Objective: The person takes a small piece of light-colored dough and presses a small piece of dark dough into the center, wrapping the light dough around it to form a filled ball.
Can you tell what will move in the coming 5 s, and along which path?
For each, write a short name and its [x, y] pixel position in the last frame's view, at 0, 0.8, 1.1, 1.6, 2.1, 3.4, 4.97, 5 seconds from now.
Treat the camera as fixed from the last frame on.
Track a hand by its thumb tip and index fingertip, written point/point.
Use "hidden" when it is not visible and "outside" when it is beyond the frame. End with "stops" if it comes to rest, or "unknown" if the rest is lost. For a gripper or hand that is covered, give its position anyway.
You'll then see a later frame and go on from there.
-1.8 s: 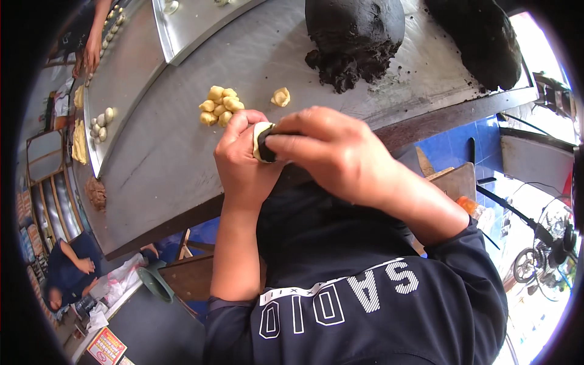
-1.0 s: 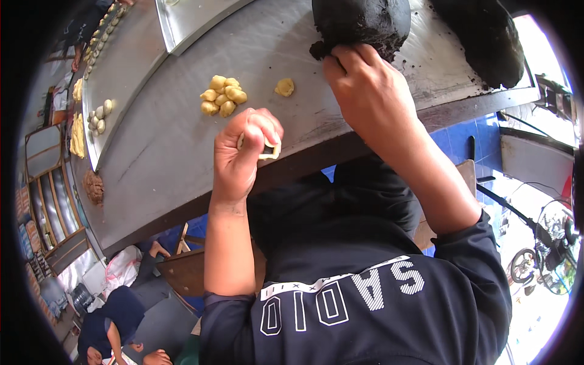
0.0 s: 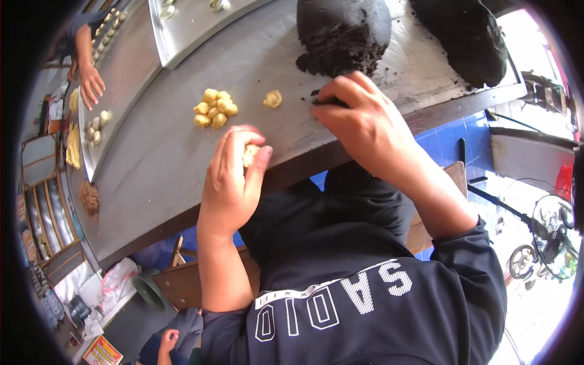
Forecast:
light dough piece: [273, 99] [273, 99] [273, 99] [273, 99] [273, 99] [273, 99] [249, 146] [254, 146]
small dark dough piece: [330, 100] [339, 80] [317, 99] [304, 107] [337, 88] [332, 92] [338, 88] [338, 88]
left hand: [273, 150]/[264, 154] [266, 156]/[255, 115] [255, 150]/[248, 125] [254, 156]/[250, 146] [262, 118]/[253, 122] [219, 109]/[222, 90] [249, 148]/[247, 133] [252, 152]/[249, 136]
right hand: [338, 117]/[327, 109] [360, 88]/[348, 72] [329, 101]/[321, 94] [313, 120]/[301, 112] [348, 107]/[333, 91] [324, 118]/[323, 97] [343, 111]/[339, 94] [343, 108]/[336, 94]

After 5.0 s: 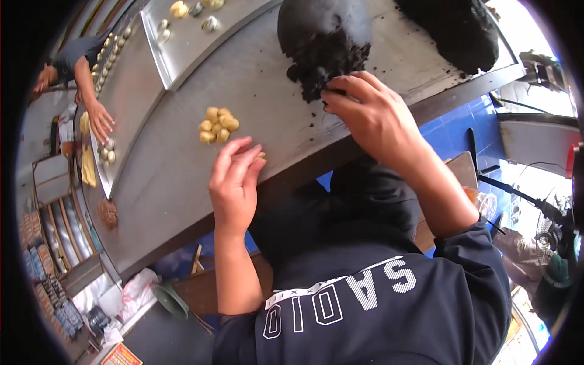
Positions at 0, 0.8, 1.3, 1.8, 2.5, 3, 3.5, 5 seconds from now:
light dough piece: [260, 156] [265, 155] [274, 158] [261, 154] [263, 132] [278, 165] [264, 148] [264, 142]
small dark dough piece: [334, 94] [334, 105] [337, 103] [345, 109] [274, 135] [280, 165] [264, 149] [258, 138]
left hand: [260, 161]/[256, 146] [271, 169]/[266, 159] [283, 77]/[273, 91] [250, 154]/[243, 155] [261, 140]/[243, 114] [321, 186]/[287, 152] [251, 146]/[273, 142] [265, 133]/[278, 129]
right hand: [340, 113]/[333, 100] [342, 116]/[333, 101] [345, 110]/[345, 105] [356, 118]/[352, 105] [288, 151]/[278, 132] [297, 171]/[281, 152] [329, 103]/[318, 94] [332, 102]/[331, 97]

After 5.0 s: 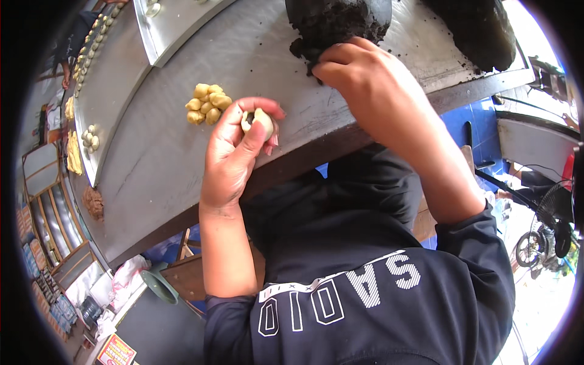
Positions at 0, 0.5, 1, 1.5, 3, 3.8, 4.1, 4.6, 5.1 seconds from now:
light dough piece: [258, 123] [253, 135] [267, 145] [283, 166] [273, 135] stops
small dark dough piece: [250, 119] [253, 140] [270, 147] hidden hidden hidden hidden hidden hidden
small dark dough piece: [315, 71] [319, 84] [321, 90] [321, 90] [336, 87] [328, 88] [345, 73] [326, 86] [330, 85]
left hand: [260, 113]/[274, 109] [231, 111]/[260, 118] [308, 165]/[290, 134] [318, 167]/[297, 145] [273, 146]/[277, 99] [273, 148]/[258, 118] [273, 134]/[261, 128] [265, 137]/[255, 109] [272, 139]/[263, 140]
right hand: [339, 82]/[337, 76] [338, 98]/[326, 87] [320, 117]/[307, 81] [296, 162]/[256, 133] [353, 108]/[333, 88] [337, 114]/[320, 94] [359, 83]/[349, 68] [338, 93]/[323, 73] [340, 103]/[332, 91]

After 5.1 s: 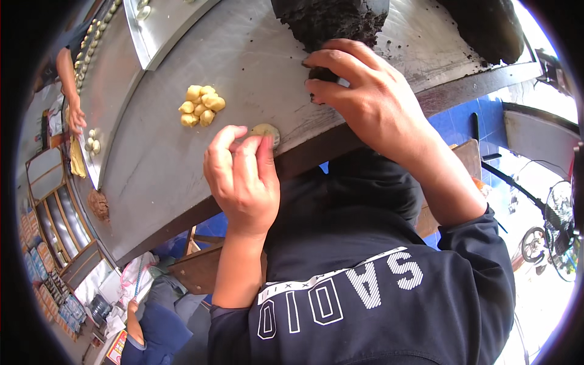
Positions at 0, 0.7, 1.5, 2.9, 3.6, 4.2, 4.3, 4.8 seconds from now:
light dough piece: [266, 136] [255, 131] hidden hidden hidden hidden hidden hidden
light dough piece: hidden hidden [159, 152] hidden [239, 143] [249, 136] [253, 145] [201, 153]
small dark dough piece: [322, 80] [331, 86] [323, 88] [327, 74] [314, 98] [251, 142] [258, 150] [199, 150]
left hand: [266, 139]/[256, 141] [242, 136]/[229, 123] [169, 145]/[163, 139] [278, 90]/[272, 101] [227, 142]/[226, 128] [277, 131]/[258, 111] [295, 143]/[266, 120] [163, 143]/[210, 138]
right hand: [333, 99]/[325, 86] [340, 102]/[324, 93] [335, 100]/[324, 81] [335, 89]/[330, 83] [330, 113]/[313, 95] [276, 160]/[266, 144] [282, 167]/[267, 154] [265, 126]/[255, 106]

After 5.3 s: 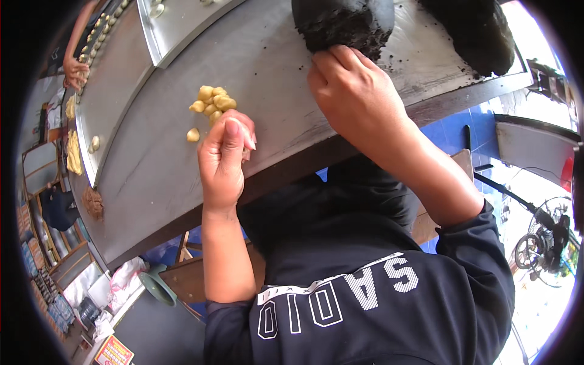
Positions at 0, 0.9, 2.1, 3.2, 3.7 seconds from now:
light dough piece: [221, 145] [242, 133] [288, 171] [242, 135] [247, 136]
small dark dough piece: hidden [331, 87] [340, 80] [359, 73] [340, 81]
left hand: [246, 127]/[246, 150] [215, 108]/[248, 115] [321, 195]/[301, 162] [205, 114]/[254, 128] [257, 119]/[271, 132]
right hand: [326, 92]/[324, 81] [343, 102]/[324, 82] [309, 170]/[270, 135] [364, 72]/[367, 63] [349, 99]/[335, 83]

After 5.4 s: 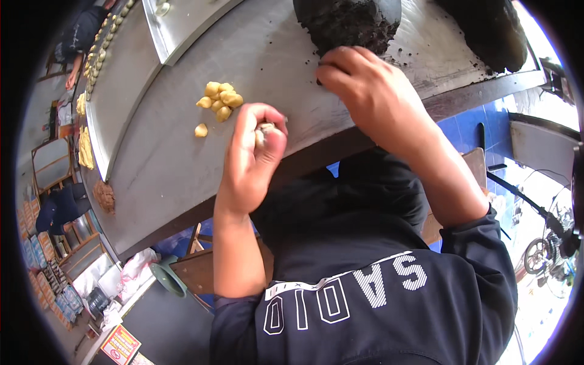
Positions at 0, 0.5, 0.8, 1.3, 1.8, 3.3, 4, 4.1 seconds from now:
light dough piece: [264, 135] [281, 127] [273, 141] [269, 142] hidden hidden hidden hidden
small dark dough piece: [323, 78] [346, 80] [342, 75] [345, 76] [344, 82] [338, 68] hidden hidden
left hand: [286, 136]/[280, 129] [279, 129]/[274, 87] [275, 154]/[269, 113] [272, 155]/[255, 127] [283, 106]/[273, 106] [203, 97]/[193, 88] [199, 146]/[196, 136] [202, 145]/[199, 137]
right hand: [341, 91]/[335, 82] [343, 96]/[332, 79] [343, 92]/[330, 76] [338, 90]/[330, 68] [341, 92]/[334, 71] [343, 81]/[340, 67] [220, 89]/[223, 79] [224, 86]/[223, 70]

